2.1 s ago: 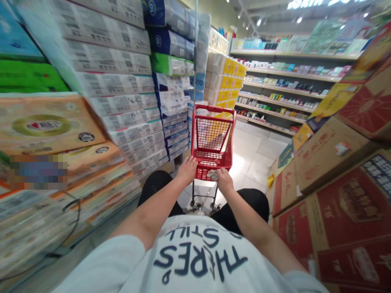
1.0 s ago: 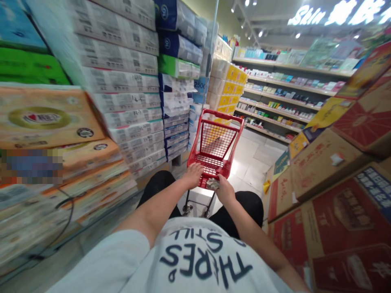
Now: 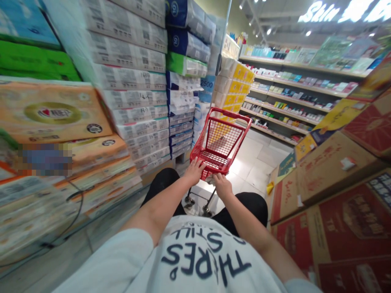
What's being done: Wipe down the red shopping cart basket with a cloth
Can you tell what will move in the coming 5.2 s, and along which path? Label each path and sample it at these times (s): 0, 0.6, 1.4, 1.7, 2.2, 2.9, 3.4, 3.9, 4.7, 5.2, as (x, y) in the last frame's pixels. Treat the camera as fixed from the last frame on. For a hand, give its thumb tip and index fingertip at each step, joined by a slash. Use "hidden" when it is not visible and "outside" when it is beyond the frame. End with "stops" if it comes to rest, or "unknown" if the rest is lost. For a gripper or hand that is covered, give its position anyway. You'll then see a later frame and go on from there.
right hand: (216, 182)/(213, 179) (210, 181)/(207, 175) (213, 178)/(209, 173) (209, 180)/(205, 176) (207, 181)/(205, 178) (208, 179)/(205, 173) (209, 181)/(207, 177) (209, 184)/(207, 182) (205, 184)/(204, 182) (205, 183)/(202, 179)

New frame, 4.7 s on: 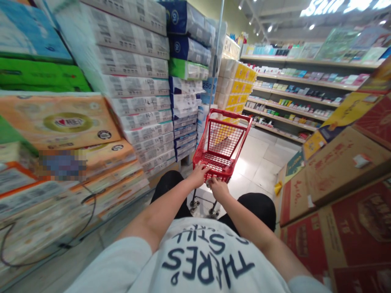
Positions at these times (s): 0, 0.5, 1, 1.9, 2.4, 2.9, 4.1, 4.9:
right hand: (211, 184)/(209, 182) (210, 183)/(207, 179) (216, 186)/(213, 181) (216, 187)/(215, 187) (215, 184)/(212, 180) (215, 185)/(213, 182) unknown

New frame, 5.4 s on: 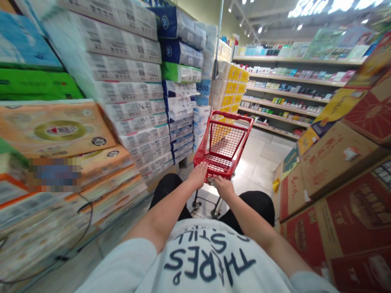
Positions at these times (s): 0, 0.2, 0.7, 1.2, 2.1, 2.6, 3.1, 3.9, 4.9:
small grayish cloth: (211, 181) (214, 186) (218, 183) (223, 181) (219, 186) (213, 181) (213, 181) (213, 181) (219, 180)
left hand: (202, 178)/(207, 166) (202, 178)/(207, 166) (200, 175)/(205, 165) (209, 179)/(218, 170) (209, 179)/(217, 170) (209, 180)/(216, 170) stops
right hand: (217, 186)/(213, 182) (219, 187)/(215, 183) (221, 187)/(218, 181) (226, 183)/(226, 178) (220, 186)/(215, 183) (218, 188)/(211, 179) (214, 185)/(210, 183) (214, 186)/(210, 185) (221, 183)/(216, 180)

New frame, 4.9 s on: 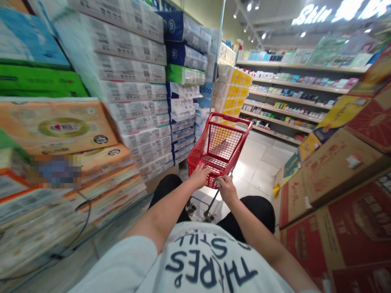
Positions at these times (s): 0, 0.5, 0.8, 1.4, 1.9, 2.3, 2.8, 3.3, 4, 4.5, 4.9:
red shopping cart: (217, 151) (217, 150) (217, 151) (218, 151) (217, 151) (215, 153) (217, 157) (215, 155) (219, 158) (226, 159) (234, 161)
small grayish cloth: (219, 181) (218, 182) (214, 182) (214, 186) (214, 177) (216, 166) (210, 178) (223, 163) (219, 171) (215, 174) (214, 175)
left hand: (205, 177)/(213, 170) (204, 177)/(213, 170) (206, 178)/(213, 171) (207, 179)/(214, 172) (207, 177)/(213, 173) (200, 176)/(205, 173) (197, 177)/(203, 174) (195, 175)/(202, 170) (196, 177)/(199, 169) (192, 172)/(197, 167) (198, 181)/(207, 173)
right hand: (221, 185)/(216, 181) (221, 186)/(216, 182) (218, 187)/(213, 184) (214, 188)/(209, 185) (218, 183)/(212, 178) (220, 173)/(214, 166) (215, 182)/(209, 177) (224, 166)/(220, 162) (219, 176)/(216, 173) (217, 181)/(212, 170) (217, 180)/(212, 172)

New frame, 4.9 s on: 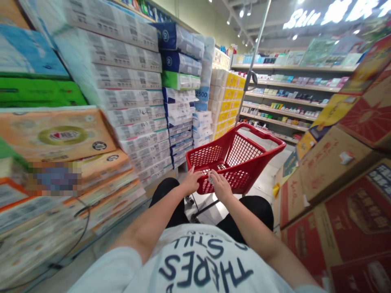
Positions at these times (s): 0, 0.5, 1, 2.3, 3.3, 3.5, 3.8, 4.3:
small grayish cloth: (211, 177) (205, 182) (202, 184) (209, 186) (213, 181) (213, 177) (214, 186) (219, 169)
left hand: (196, 184)/(204, 175) (197, 181)/(204, 177) (200, 175)/(203, 175) (201, 175)/(203, 177) (200, 174)/(201, 180) (200, 174)/(201, 179) (200, 173)/(200, 179) (206, 174)/(208, 174)
right hand: (215, 182)/(209, 174) (207, 185)/(201, 179) (204, 187)/(199, 183) (211, 187)/(205, 183) (216, 184)/(211, 180) (217, 182)/(211, 177) (217, 187)/(211, 183) (221, 177)/(217, 168)

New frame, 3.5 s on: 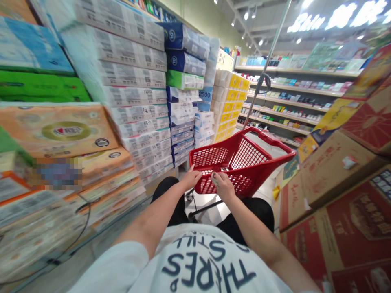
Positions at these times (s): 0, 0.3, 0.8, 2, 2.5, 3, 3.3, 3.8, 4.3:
small grayish cloth: (214, 177) (215, 186) (221, 170) (229, 165) (219, 176) (211, 183) (207, 185) (207, 183) (206, 177)
left hand: (202, 174)/(202, 179) (201, 174)/(201, 179) (208, 174)/(210, 174) (205, 173)/(206, 174) (204, 173)/(205, 174) (204, 173)/(205, 175) (204, 175)/(205, 176) stops
right hand: (218, 183)/(213, 178) (219, 188)/(212, 183) (223, 178)/(219, 169) (230, 173)/(225, 166) (223, 179)/(217, 173) (214, 182)/(208, 179) (211, 185)/(205, 181) stops

